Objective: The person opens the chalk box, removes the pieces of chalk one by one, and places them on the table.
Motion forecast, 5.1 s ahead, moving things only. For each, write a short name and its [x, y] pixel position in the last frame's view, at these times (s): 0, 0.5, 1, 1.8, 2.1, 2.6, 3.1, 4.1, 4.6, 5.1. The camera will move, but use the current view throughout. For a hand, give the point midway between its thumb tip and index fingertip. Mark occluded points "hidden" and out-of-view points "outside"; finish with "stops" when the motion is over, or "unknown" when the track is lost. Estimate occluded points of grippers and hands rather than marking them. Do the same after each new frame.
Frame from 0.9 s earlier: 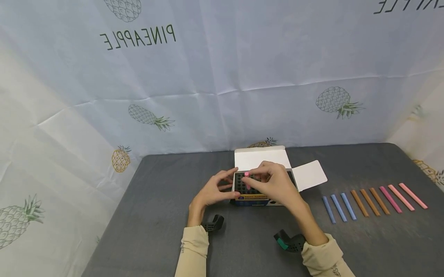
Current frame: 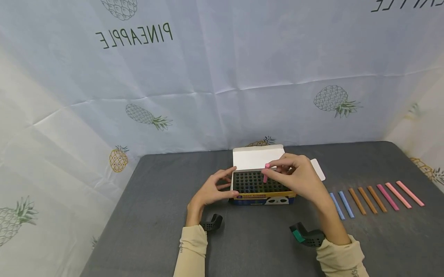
pink chalk stick: [266, 173] [283, 166] [295, 163] [320, 159] [327, 158] [334, 158] [338, 159] [356, 164] [371, 166] hidden
right hand: [265, 173] [285, 166] [299, 162] [325, 157] [332, 157] [339, 156] [343, 156] [361, 161] [377, 163] unknown

